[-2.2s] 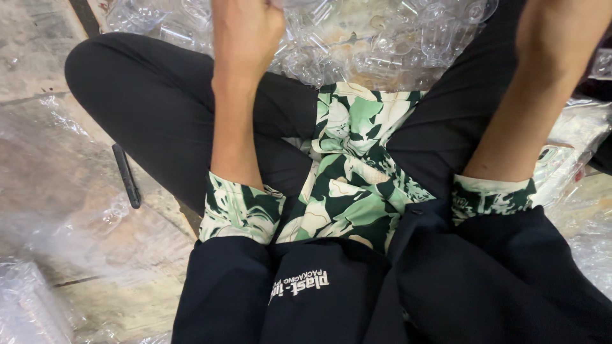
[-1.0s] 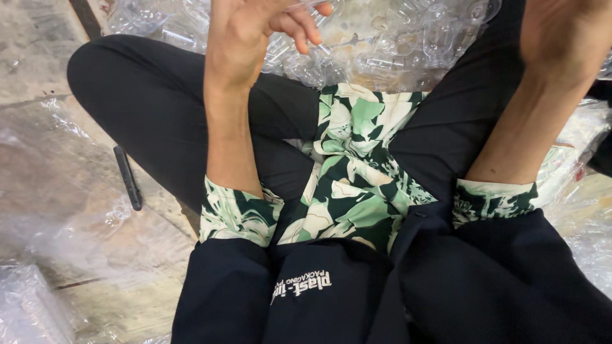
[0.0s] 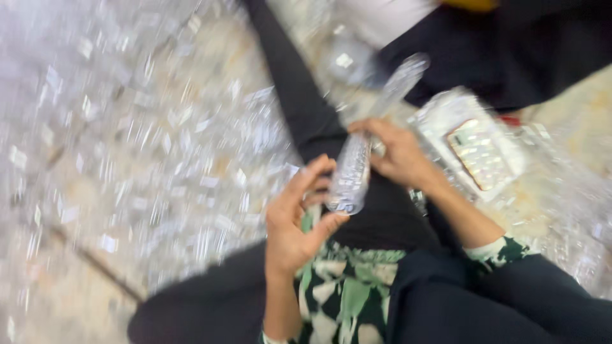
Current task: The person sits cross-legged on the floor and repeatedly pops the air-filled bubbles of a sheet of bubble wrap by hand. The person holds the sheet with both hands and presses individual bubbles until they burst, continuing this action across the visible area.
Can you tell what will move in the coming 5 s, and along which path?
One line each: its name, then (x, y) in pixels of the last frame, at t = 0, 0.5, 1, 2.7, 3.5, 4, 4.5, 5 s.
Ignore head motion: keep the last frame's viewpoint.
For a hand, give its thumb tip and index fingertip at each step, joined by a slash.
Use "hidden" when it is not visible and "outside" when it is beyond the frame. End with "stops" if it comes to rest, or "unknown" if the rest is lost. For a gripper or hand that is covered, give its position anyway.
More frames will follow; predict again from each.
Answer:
stack of clear plastic cups: (351, 172) (409, 104) (406, 77) stops
stack of clear plastic cups: hidden hidden hidden hidden (189, 151) (198, 134) (192, 137) (168, 163)
left hand: (341, 218)/(318, 169) (358, 204)/(361, 192) (305, 229)/(298, 214) (158, 146)/(142, 141) (191, 163)/(204, 150) (214, 155)/(189, 128) (212, 148)/(195, 132) (179, 148)/(189, 156)
right hand: (357, 155)/(350, 127) (386, 129)/(399, 119) (422, 149)/(424, 139) (173, 118)/(151, 102) (197, 147)/(172, 126) (188, 121)/(178, 105) (182, 132)/(165, 111) (227, 163)/(204, 151)

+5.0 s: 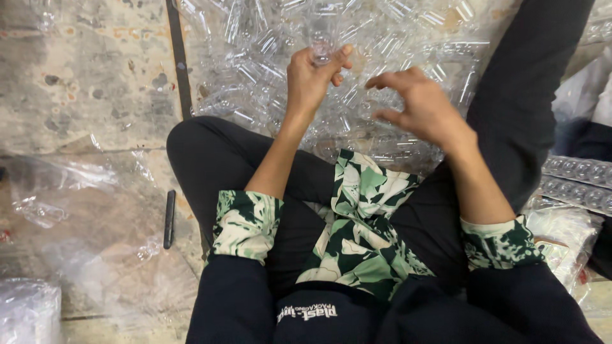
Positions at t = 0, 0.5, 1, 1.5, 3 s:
stack of clear plastic cups: (323, 53) (335, 65) (351, 74) (349, 69) (314, 82)
left hand: (349, 52)/(344, 65) (348, 68)/(335, 61) (353, 79)/(343, 69) (368, 80)/(362, 67) (338, 86)/(327, 104)
right hand: (375, 116)/(370, 84) (451, 43)/(448, 20) (432, 57)/(429, 35) (409, 63)/(405, 61) (389, 128)/(398, 94)

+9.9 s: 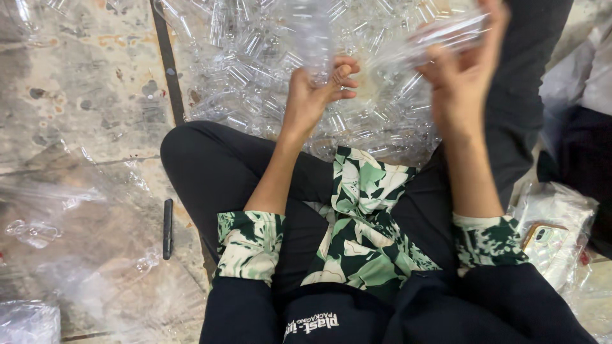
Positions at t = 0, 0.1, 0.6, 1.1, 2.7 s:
stack of clear plastic cups: (312, 33) (367, 47) (411, 103) (588, 203) hidden
left hand: (343, 71)/(348, 64) (334, 74)/(339, 65) (331, 130)/(344, 74) (576, 272)/outside (353, 62)/(345, 52)
right hand: (440, 51)/(490, 5) (526, 30)/(585, 1) (469, 122)/(504, 80) (517, 177)/(548, 170) (447, 49)/(440, 56)

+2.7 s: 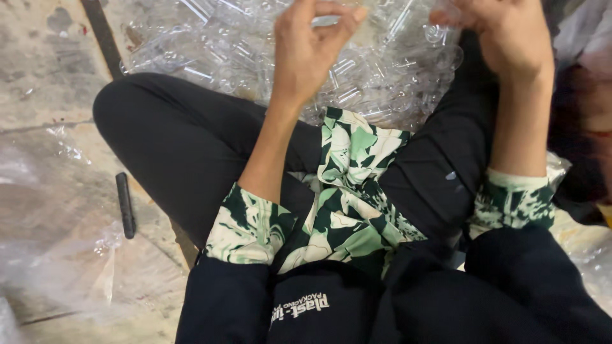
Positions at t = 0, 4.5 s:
left hand: (357, 12)/outside (344, 22)/(334, 13)
right hand: outside/(454, 5) outside

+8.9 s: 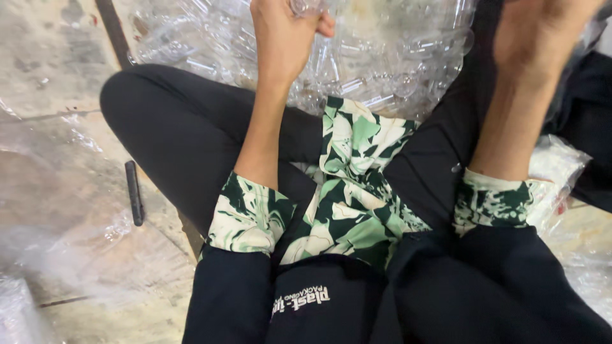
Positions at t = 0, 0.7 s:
stack of clear plastic cups: (308, 6) (434, 48)
left hand: outside (319, 55)/outside

